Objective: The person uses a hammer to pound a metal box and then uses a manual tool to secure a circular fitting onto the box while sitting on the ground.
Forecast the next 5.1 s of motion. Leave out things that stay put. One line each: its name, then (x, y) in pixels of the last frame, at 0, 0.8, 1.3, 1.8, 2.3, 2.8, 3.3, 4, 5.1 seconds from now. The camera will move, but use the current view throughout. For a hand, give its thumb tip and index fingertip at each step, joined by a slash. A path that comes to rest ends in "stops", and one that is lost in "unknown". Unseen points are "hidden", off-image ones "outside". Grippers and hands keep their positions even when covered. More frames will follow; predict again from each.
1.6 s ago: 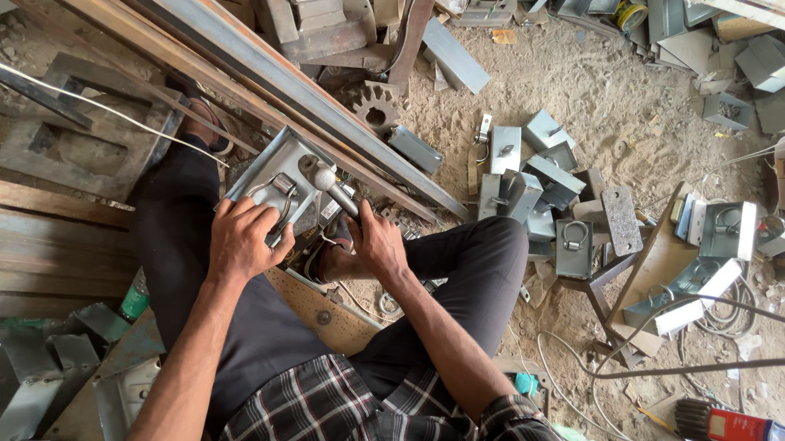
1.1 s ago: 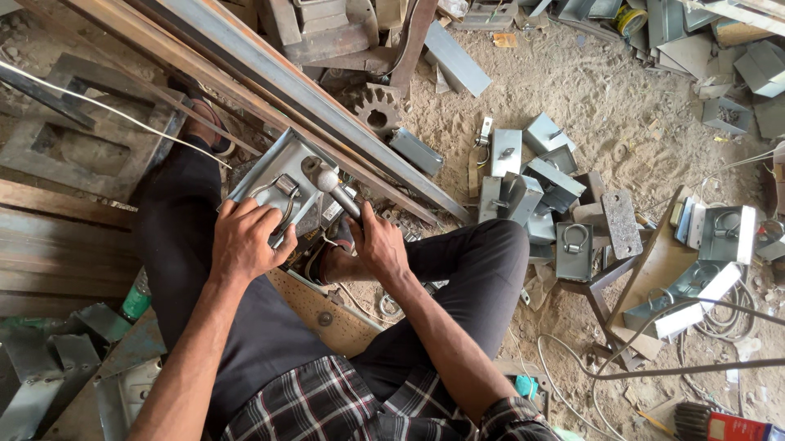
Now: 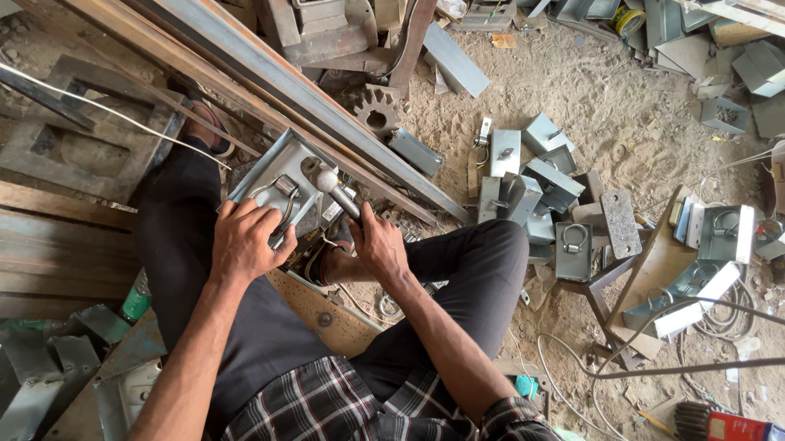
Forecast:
ball-peen hammer: (340, 195) (340, 196) (339, 195) (340, 196) (339, 195) (337, 168) (296, 173) (319, 180) (339, 199)
right hand: (348, 219)/(362, 218) (349, 220)/(363, 221) (348, 219)/(362, 217) (349, 219)/(363, 219) (350, 219)/(362, 216) (356, 205)/(366, 208) (319, 205)/(339, 200) (336, 214)/(356, 223) (344, 220)/(355, 222)

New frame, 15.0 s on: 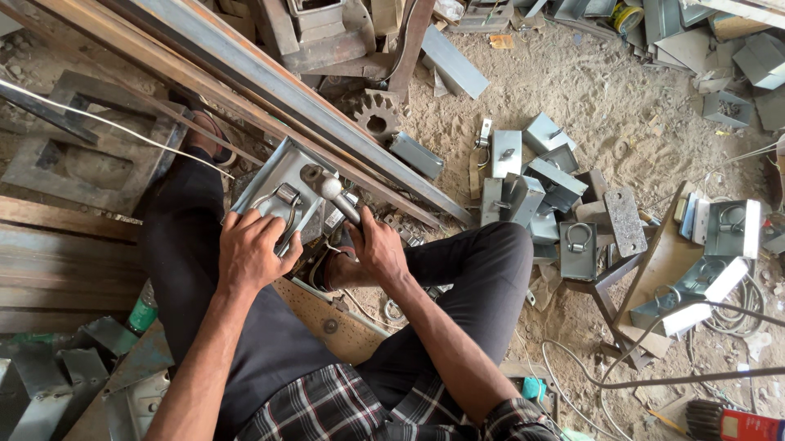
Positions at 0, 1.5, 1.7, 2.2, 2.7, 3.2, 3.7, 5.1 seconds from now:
left hand: (298, 230)/(279, 235) (299, 231)/(280, 235) (298, 230)/(280, 234) (299, 230)/(281, 234) (300, 231)/(282, 234) (293, 234)/(278, 220) (259, 220)/(229, 194) (252, 221)/(232, 198)

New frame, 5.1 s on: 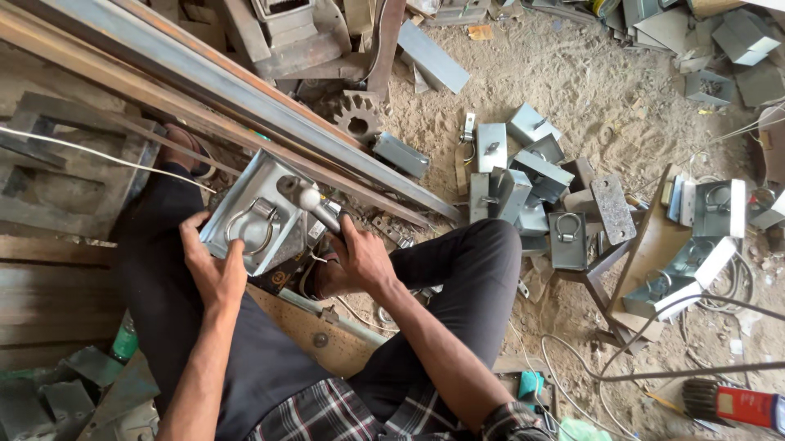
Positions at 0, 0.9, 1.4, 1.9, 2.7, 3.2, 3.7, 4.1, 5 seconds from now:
ball-peen hammer: (323, 212) (301, 218) (329, 219) stops
open metal box with ring fitting: (258, 214) (236, 217) (258, 214) stops
right hand: (331, 236)/(343, 239) (324, 248)/(327, 230) (327, 236)/(328, 225) (329, 238)/(335, 238) stops

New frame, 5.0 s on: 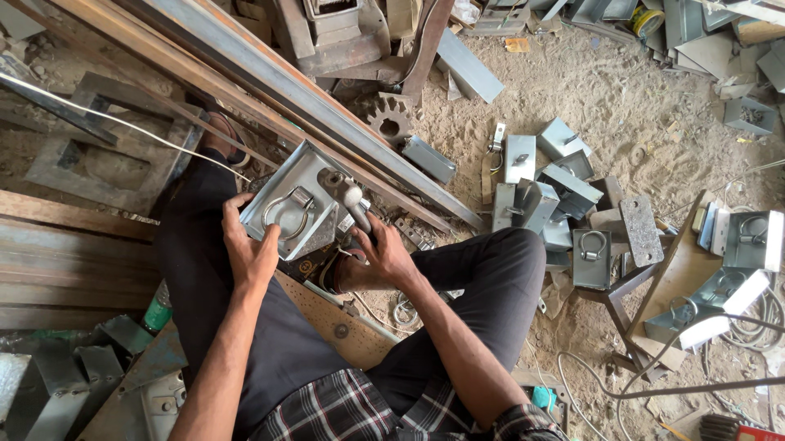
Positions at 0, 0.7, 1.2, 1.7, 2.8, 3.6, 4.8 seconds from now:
left hand: (271, 225)/(253, 199) (273, 225)/(251, 199) (269, 225)/(255, 197) (271, 223)/(252, 202) (269, 222)/(248, 204) (235, 233)/(238, 236) (306, 253)/(292, 232)

